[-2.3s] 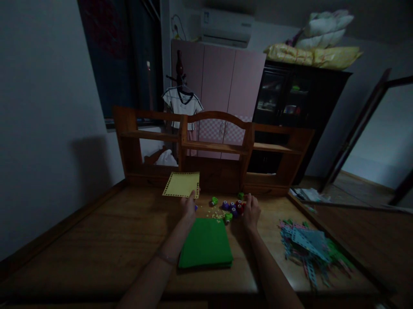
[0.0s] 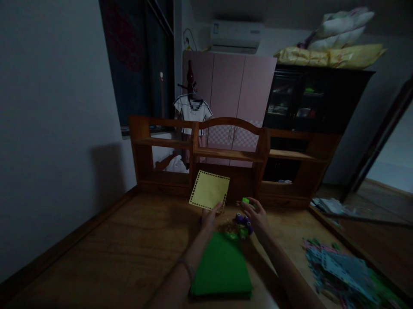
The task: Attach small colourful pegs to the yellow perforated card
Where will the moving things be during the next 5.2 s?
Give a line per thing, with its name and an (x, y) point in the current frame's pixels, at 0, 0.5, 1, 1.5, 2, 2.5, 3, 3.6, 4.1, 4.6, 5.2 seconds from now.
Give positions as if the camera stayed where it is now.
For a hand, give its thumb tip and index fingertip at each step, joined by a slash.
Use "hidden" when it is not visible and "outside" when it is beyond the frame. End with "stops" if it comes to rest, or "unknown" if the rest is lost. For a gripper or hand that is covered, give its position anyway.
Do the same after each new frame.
yellow perforated card: (210, 191) (222, 192) (227, 195) (226, 192) (229, 195) (229, 195) (235, 197) (236, 199) (237, 199) stops
small green craft punch: (246, 202) (248, 209) (251, 209) (251, 209) (244, 211) (242, 214) (241, 215) stops
left hand: (221, 204)/(218, 201) (222, 205)/(223, 205) (225, 208)/(227, 206) (224, 206)/(225, 204) (226, 207)/(227, 207) (227, 209)/(227, 207) (229, 211)/(229, 208) (229, 210)/(228, 207) (229, 210)/(229, 207) (230, 211)/(228, 209) (231, 212)/(230, 210)
right hand: (247, 205)/(247, 198) (249, 207)/(248, 205) (255, 203)/(247, 205) (255, 205)/(249, 203) (245, 209)/(243, 210) (243, 211)/(240, 215) (242, 212)/(244, 217) stops

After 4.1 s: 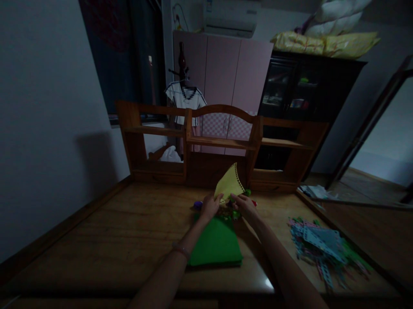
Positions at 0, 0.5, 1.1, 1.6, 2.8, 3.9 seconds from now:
yellow perforated card: (230, 184) (230, 183) (232, 185) (227, 183) (220, 178) (210, 175)
small green craft punch: (232, 199) (232, 199) (232, 200) hidden (244, 193) (233, 196)
left hand: (222, 194)/(222, 192) (223, 195)/(221, 194) (224, 196)/(223, 195) (226, 198)/(225, 198) (219, 192)/(220, 200) (211, 190)/(214, 200)

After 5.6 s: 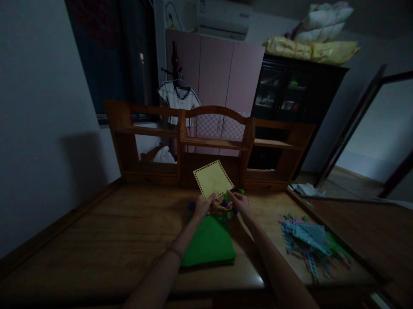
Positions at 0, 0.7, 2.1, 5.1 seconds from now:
yellow perforated card: (213, 179) (213, 180) (220, 182) (226, 186)

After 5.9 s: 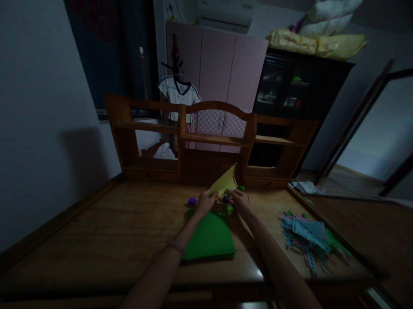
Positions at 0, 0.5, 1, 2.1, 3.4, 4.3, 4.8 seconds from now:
yellow perforated card: (225, 181) (225, 183) (228, 182) (227, 182) (225, 181) (223, 179) (214, 175)

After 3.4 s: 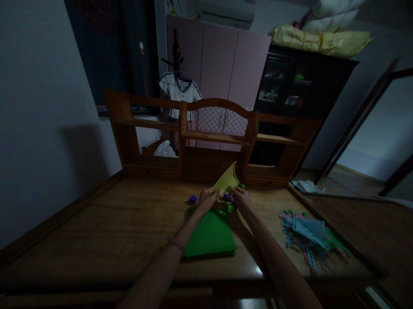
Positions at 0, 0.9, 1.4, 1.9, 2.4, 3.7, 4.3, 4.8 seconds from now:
yellow perforated card: (226, 179) (224, 177) (215, 174) (215, 175) (214, 174) (217, 177) (220, 174) (221, 174)
right hand: (231, 189)/(234, 195) (229, 190)/(232, 195) (232, 187)/(229, 190) (238, 182)/(230, 189) (236, 184)/(232, 186) (232, 188)/(230, 186) stops

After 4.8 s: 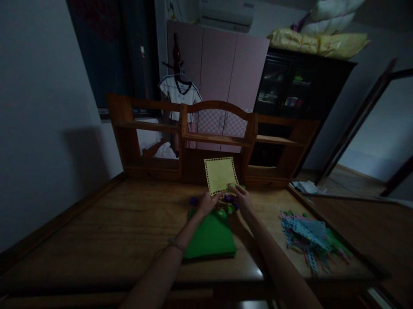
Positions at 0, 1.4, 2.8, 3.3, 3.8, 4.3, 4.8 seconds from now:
yellow perforated card: (221, 175) (220, 174) (210, 176) stops
small green craft punch: (230, 187) (229, 188) (230, 188) (228, 190) (223, 192) stops
left hand: (222, 193)/(222, 190) (220, 191)/(220, 189) (217, 188)/(219, 192) stops
right hand: (233, 188)/(230, 186) (232, 189)/(230, 186) (235, 187)/(230, 188) (231, 189)/(228, 190) (227, 192)/(223, 192) stops

